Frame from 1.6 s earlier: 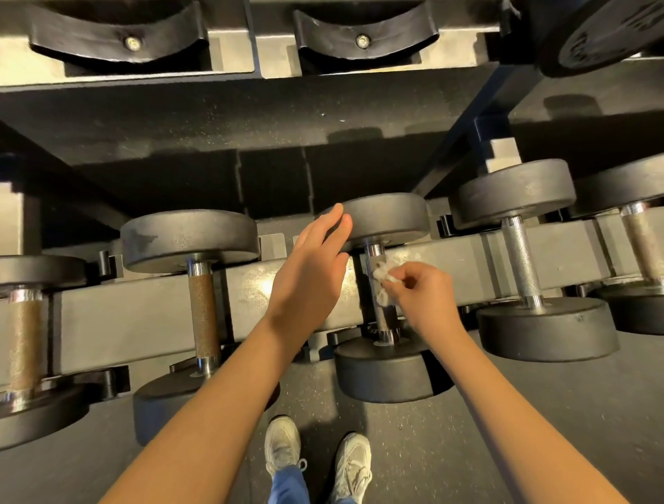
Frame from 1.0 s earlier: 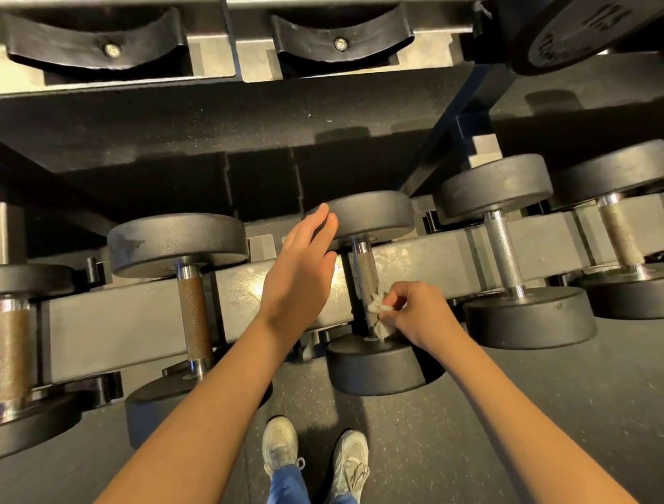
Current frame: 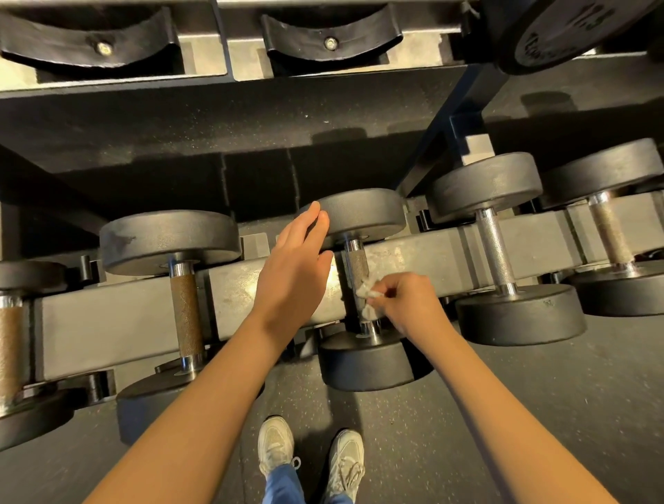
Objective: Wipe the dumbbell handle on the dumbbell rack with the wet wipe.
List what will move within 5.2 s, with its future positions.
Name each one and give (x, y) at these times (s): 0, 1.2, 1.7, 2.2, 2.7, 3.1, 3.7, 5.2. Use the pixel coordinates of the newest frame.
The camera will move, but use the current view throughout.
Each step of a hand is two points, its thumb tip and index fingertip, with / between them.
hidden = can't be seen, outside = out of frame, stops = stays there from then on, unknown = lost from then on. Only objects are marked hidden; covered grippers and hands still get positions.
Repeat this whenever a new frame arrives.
crumpled white wet wipe: (366, 297) (355, 283) (356, 285) (360, 294) (365, 310) (405, 285) (490, 231) (496, 256)
left hand: (322, 250)/(320, 210) (350, 276)/(353, 290) (352, 276)/(348, 300) (358, 284)/(352, 301) (360, 306)/(352, 320) (413, 282)/(410, 290) (488, 224)/(480, 217) (491, 253)/(494, 260)
right hand: (370, 295)/(369, 295) (397, 298)/(390, 286) (399, 299)/(388, 290) (399, 299)/(389, 289) (401, 300)/(390, 298) (511, 287)/(516, 276) (515, 290)/(528, 264) (528, 296)/(523, 264)

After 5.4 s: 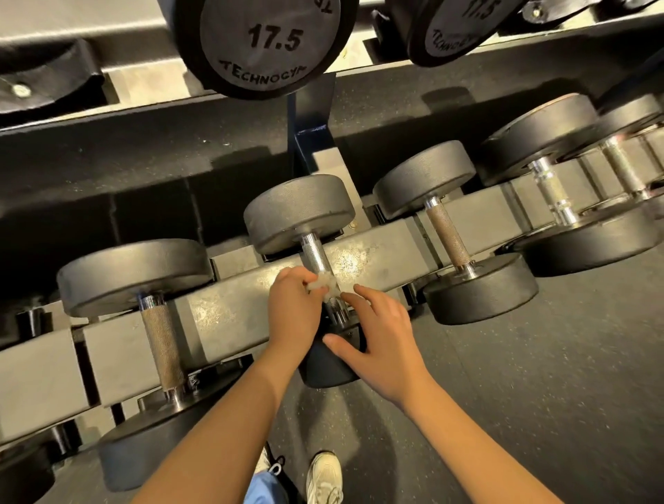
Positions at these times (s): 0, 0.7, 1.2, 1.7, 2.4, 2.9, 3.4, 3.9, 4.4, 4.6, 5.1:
crumpled white wet wipe: (325, 284) (312, 259) (319, 276) (334, 275) (314, 251) (309, 247) (310, 245) (324, 272) (341, 296) (354, 276) (321, 148)
left hand: (317, 283)/(319, 284) (310, 258)/(310, 262) (316, 275)/(316, 286) (333, 277)/(340, 276) (287, 238)/(287, 204) (286, 238)/(286, 204) (285, 237)/(284, 202) (284, 236)/(285, 201) (285, 240)/(284, 214) (283, 238)/(280, 201) outside
right hand: (326, 332)/(340, 291) (333, 319)/(346, 289) (335, 319)/(346, 291) (338, 275)/(325, 273) (321, 241)/(318, 254) (312, 240)/(313, 238) (311, 243)/(315, 243) (323, 274)/(328, 259) (349, 288)/(349, 292) (351, 279)/(352, 287) (328, 150)/(321, 141)

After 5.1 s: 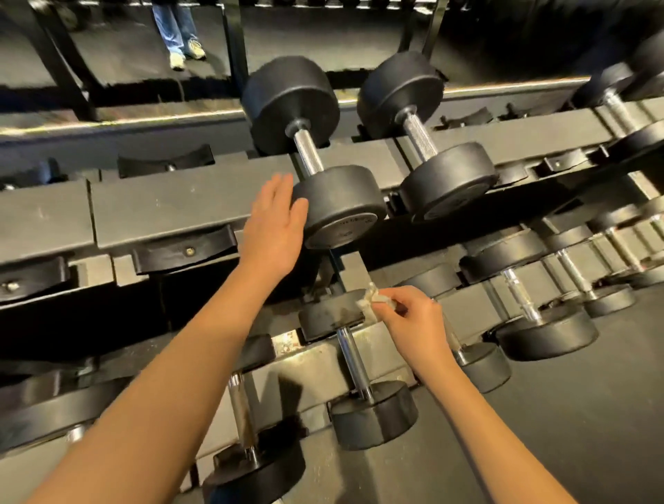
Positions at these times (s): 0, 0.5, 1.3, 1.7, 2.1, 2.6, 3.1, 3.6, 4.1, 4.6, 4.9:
crumpled white wet wipe: (371, 300) (364, 178) (324, 166) (322, 159) (312, 151) (303, 138) (298, 134) (299, 143) (307, 161) (315, 183) (316, 183)
left hand: (302, 197)/(293, 182) (318, 196)/(300, 172) (291, 156)/(287, 158) (290, 160)/(287, 160) (296, 157)/(296, 154) (279, 192)/(265, 173) stops
right hand: (375, 302)/(371, 296) (371, 172)/(369, 167) (327, 167)/(325, 165) (328, 159)/(320, 160) (315, 145)/(314, 147) (306, 136)/(305, 136) (303, 131)/(304, 131) (305, 136)/(305, 135) (311, 158)/(315, 154) (322, 182)/(320, 174) (326, 185)/(322, 177)

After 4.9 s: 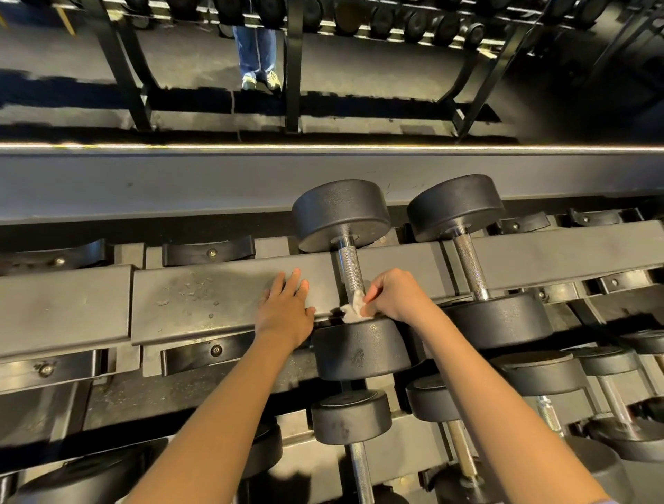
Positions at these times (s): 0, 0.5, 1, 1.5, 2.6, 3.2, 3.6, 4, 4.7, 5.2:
crumpled white wet wipe: (355, 308) (350, 290) (345, 267) (349, 283) (350, 254) (344, 260) (349, 280) (348, 299) (365, 283) (360, 282)
left hand: (313, 302)/(305, 273) (313, 303)/(305, 273) (312, 302)/(304, 273) (319, 295)/(312, 269) (345, 262)/(345, 258) (343, 272)/(341, 283) (351, 291)/(348, 301) (351, 305)/(337, 313) (362, 289)/(359, 279) (342, 239)/(337, 212)
right hand: (364, 308)/(363, 305) (359, 288)/(359, 285) (354, 264)/(356, 257) (358, 277)/(355, 271) (386, 281)/(375, 284) (386, 281)/(375, 287) (388, 282)/(378, 285) (391, 283)/(380, 290) (373, 283)/(365, 275) (363, 282)/(364, 289)

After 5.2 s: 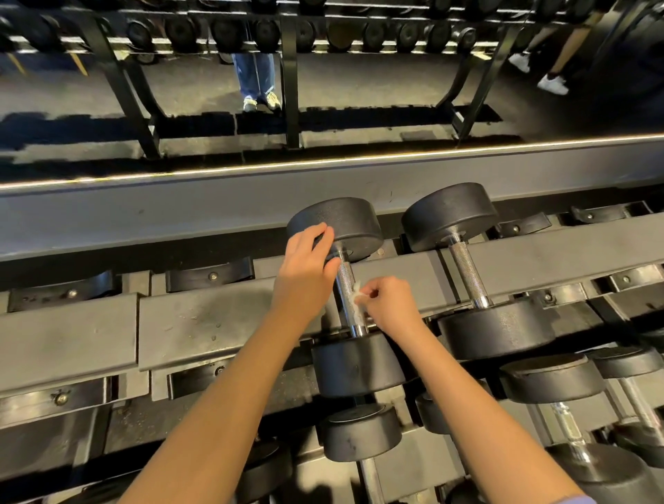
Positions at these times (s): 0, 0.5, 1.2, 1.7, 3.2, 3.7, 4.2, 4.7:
crumpled white wet wipe: (356, 297) (352, 281) (477, 274) (466, 260) (461, 247) (463, 248) (473, 279) (482, 271)
left hand: (333, 257)/(327, 231) (331, 253)/(327, 225) (437, 315)/(418, 292) (436, 319)/(418, 288) (436, 316)/(423, 281) (438, 312)/(422, 279) (438, 302)/(431, 274) (479, 264)/(477, 255)
right hand: (359, 297)/(360, 304) (352, 280)/(351, 285) (484, 276)/(482, 271) (482, 257)/(471, 261) (472, 247)/(463, 243) (471, 249)/(465, 241) (488, 281)/(475, 277) (497, 269)/(486, 260)

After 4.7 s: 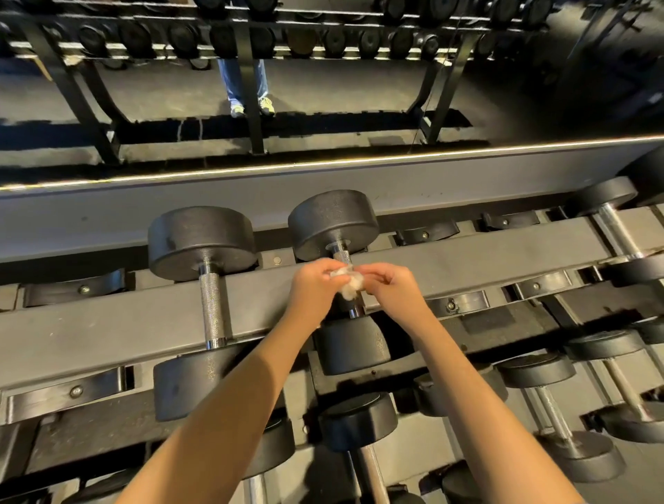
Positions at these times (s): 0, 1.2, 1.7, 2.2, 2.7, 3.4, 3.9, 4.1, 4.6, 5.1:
crumpled white wet wipe: (350, 282) (349, 295) (352, 307) (324, 321) (362, 464) (369, 452) (366, 465) (372, 473) stops
left hand: (347, 275)/(348, 265) (349, 290)/(348, 292) (351, 305)/(350, 308) (316, 321)/(316, 317) (357, 460)/(356, 452) (367, 460)/(364, 448) (366, 458)/(367, 473) (369, 469)/(369, 480) (365, 474)/(368, 490) (365, 473)/(365, 483)
right hand: (364, 280)/(351, 271) (373, 284)/(376, 281) (382, 289)/(375, 303) (379, 357)/(400, 323) (411, 493)/(406, 476) outside/(396, 494) outside/(396, 497) outside/(397, 500) outside/(397, 501) outside

